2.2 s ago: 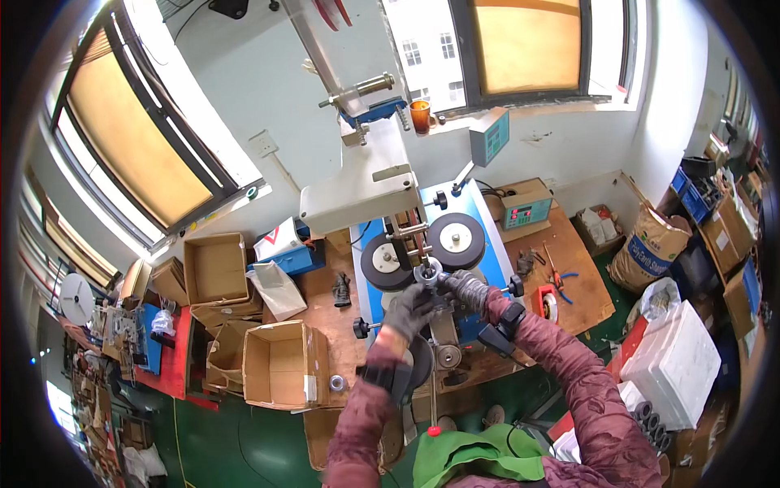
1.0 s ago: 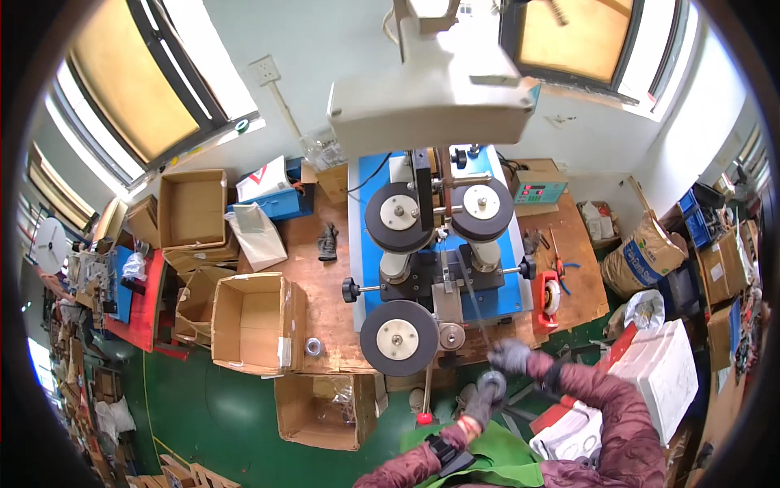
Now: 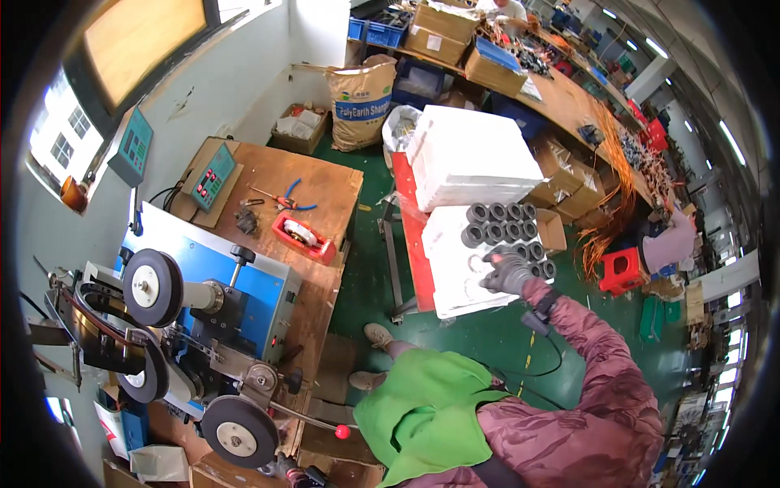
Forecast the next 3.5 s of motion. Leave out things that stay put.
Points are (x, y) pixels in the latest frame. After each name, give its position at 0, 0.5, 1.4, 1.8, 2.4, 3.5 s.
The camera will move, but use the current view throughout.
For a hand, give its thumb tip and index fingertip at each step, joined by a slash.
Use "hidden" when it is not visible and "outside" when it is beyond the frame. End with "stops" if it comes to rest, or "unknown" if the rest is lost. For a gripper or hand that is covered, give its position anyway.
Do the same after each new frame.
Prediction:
dark ring core: (502, 254) (486, 278) (167, 342) (168, 339) (166, 333) (158, 340)
metal lever with red knob: (310, 420) (310, 420) (310, 420) (310, 420) (310, 420) (248, 419)
black roller wheel with white hub: (239, 433) (239, 433) (239, 433) (239, 433) (239, 433) (219, 356)
left hand: (277, 453)/(278, 454) (289, 444)/(290, 443) (247, 477)/(242, 469) (197, 354)/(197, 342) (181, 413)/(188, 388) (233, 425)/(252, 424)
right hand: (482, 283)/(488, 261) (485, 270)/(485, 260) (188, 346)/(158, 321) (184, 323)/(159, 317) (185, 307)/(162, 316) (182, 307)/(194, 308)

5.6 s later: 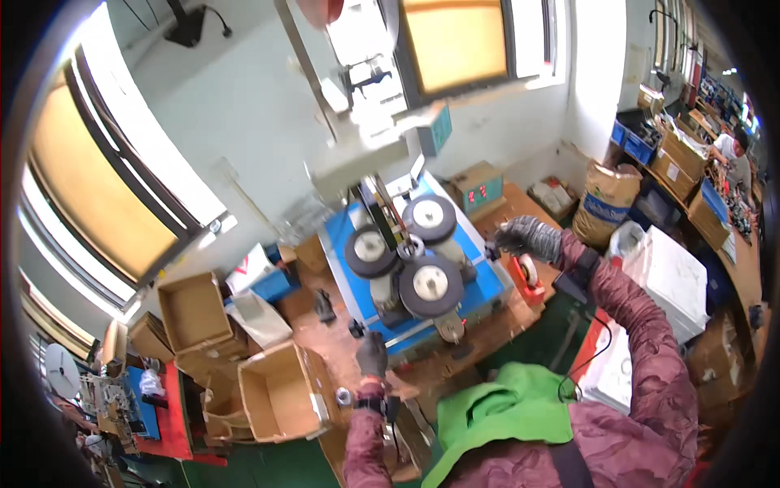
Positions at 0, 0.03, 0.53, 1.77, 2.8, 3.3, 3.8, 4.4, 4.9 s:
small metal snips: hidden hidden hidden hidden hidden hidden hidden (423, 428) (369, 458)
left hand: (379, 335)/(377, 336) (380, 336)/(378, 337) (350, 336)/(347, 327) (416, 278)/(411, 274) (411, 276)/(405, 272) (508, 335)/(507, 330) (483, 383)/(480, 381) (438, 428)/(438, 430) (382, 457)/(386, 461)
right hand: (503, 226)/(498, 234) (497, 219)/(491, 227) (383, 140)/(381, 120) (464, 289)/(463, 289) (403, 240)/(404, 239) (413, 238)/(408, 233) (411, 238)/(408, 233) (419, 243)/(413, 235) (414, 249)/(409, 238)

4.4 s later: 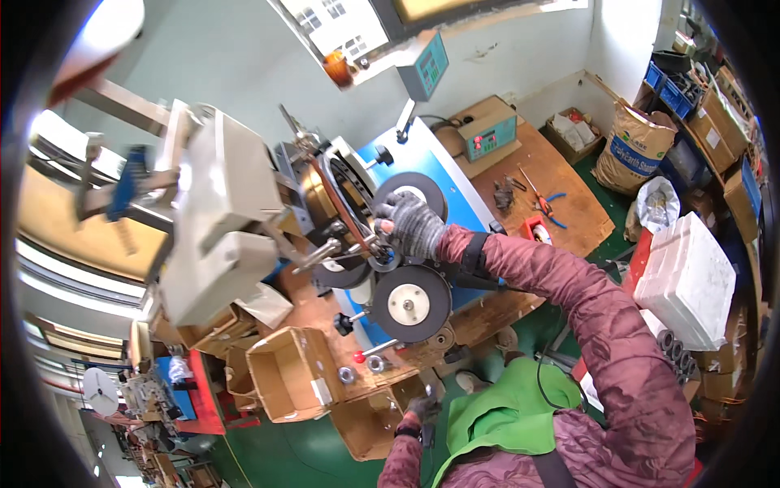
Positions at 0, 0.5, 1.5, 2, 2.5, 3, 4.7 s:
silver tape-wrapped ring core: (377, 364) (377, 364) (377, 364) (377, 364) (377, 364) (377, 364) (389, 426)
small metal snips: (429, 393) (378, 420) (398, 404) (402, 400) (407, 402) (397, 397) hidden
left hand: (443, 394)/(444, 395) (391, 419)/(394, 422) (406, 406)/(410, 407) (414, 407)/(417, 408) (418, 408)/(421, 409) (414, 409)/(413, 407) (398, 425)/(403, 413)
right hand: (407, 229)/(399, 219) (402, 236)/(395, 221) (402, 234)/(399, 223) (401, 232)/(399, 222) (400, 237)/(395, 223) (404, 233)/(399, 221) (467, 354)/(464, 339)

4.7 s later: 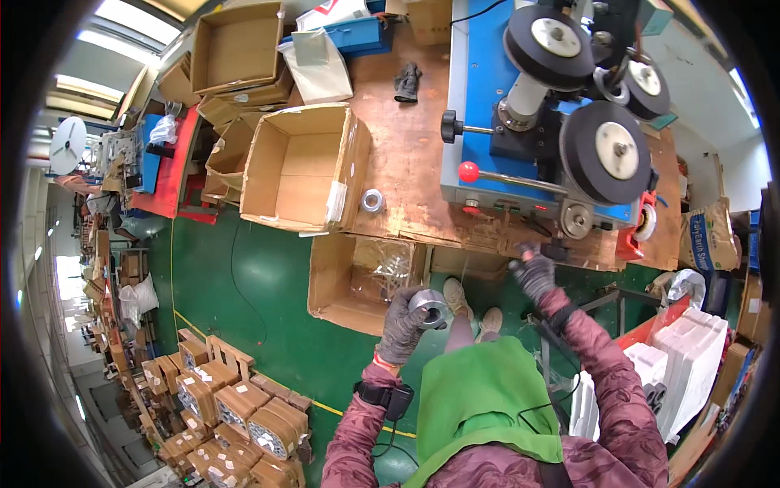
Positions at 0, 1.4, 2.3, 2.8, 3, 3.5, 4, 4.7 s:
silver tape-wrapped ring core: (428, 307) (246, 353) (236, 348) (269, 364) (278, 367) (286, 349) (290, 336) (285, 353)
left hand: (420, 310)/(425, 294) (246, 366)/(238, 335) (233, 348)/(251, 311) (241, 385)/(265, 330) (241, 384)/(267, 333) (237, 332)/(280, 329) (261, 307)/(289, 312) (283, 323)/(294, 308)
right hand: (514, 265)/(519, 247) (283, 414)/(277, 408) (236, 395)/(234, 390) (248, 335)/(253, 332) (267, 332)/(272, 348) (283, 308)/(293, 314) (291, 367)/(290, 329) (287, 364)/(257, 365)

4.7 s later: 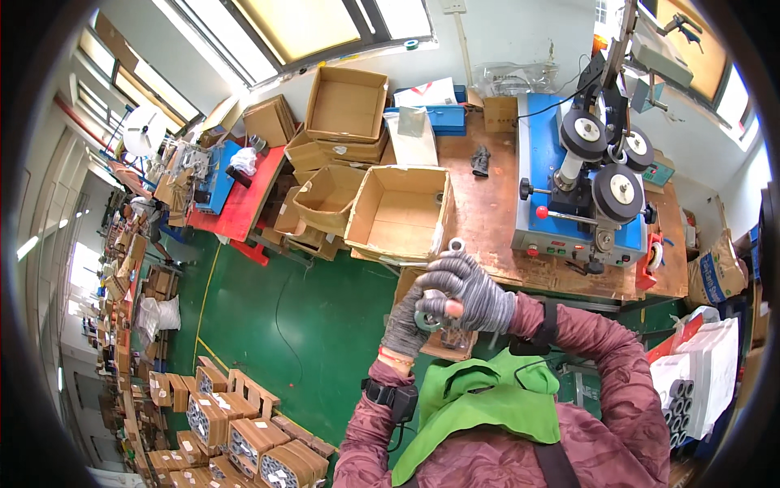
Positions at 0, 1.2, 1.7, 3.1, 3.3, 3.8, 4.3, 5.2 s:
silver tape-wrapped ring core: (430, 314) (455, 313) (459, 327) (447, 324) (439, 315) (441, 320) (446, 322) (454, 306)
left hand: (429, 292)/(437, 283) (426, 290)/(442, 299) (433, 297)/(451, 308) (417, 292)/(445, 309) (407, 289)/(434, 303) (425, 295)/(441, 303) (438, 296)/(451, 297) (422, 285)/(440, 293)
right hand: (440, 313)/(423, 307) (460, 274)/(461, 269) (454, 303)/(455, 305) (487, 290)/(485, 306) (452, 333)/(449, 310) (453, 317)/(455, 292) (459, 329)/(438, 326) (463, 275)/(463, 275)

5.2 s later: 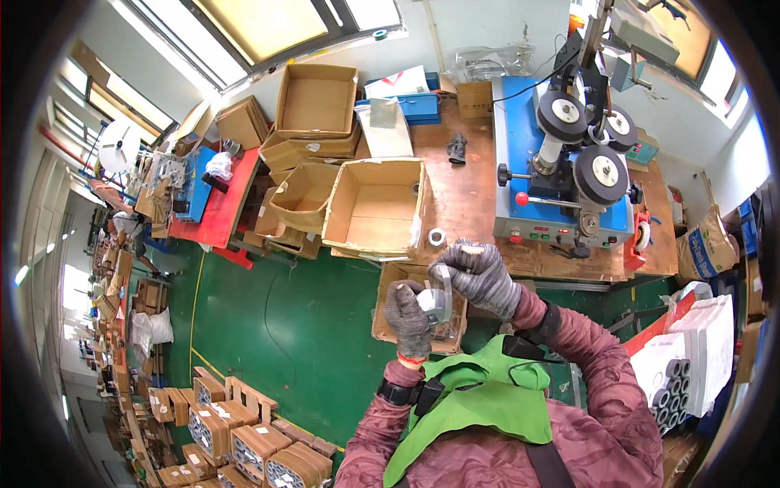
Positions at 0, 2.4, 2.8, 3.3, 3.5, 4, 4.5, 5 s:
silver tape-wrapped ring core: (434, 305) (436, 316) (442, 314) (436, 300) (433, 295) (446, 314) (451, 328) (444, 317)
left hand: (399, 285)/(418, 292) (433, 306)/(430, 291) (422, 284)/(441, 294) (401, 279)/(425, 285) (395, 274)/(419, 280) (416, 290)/(432, 299) (420, 298)/(449, 306) (419, 291)/(439, 305)
right hand: (441, 273)/(441, 273) (448, 318)/(441, 297) (453, 322)/(440, 313) (454, 351)/(444, 343) (447, 359)/(445, 348) (453, 272)/(455, 273) (446, 302)/(445, 306) (457, 331)/(457, 305)

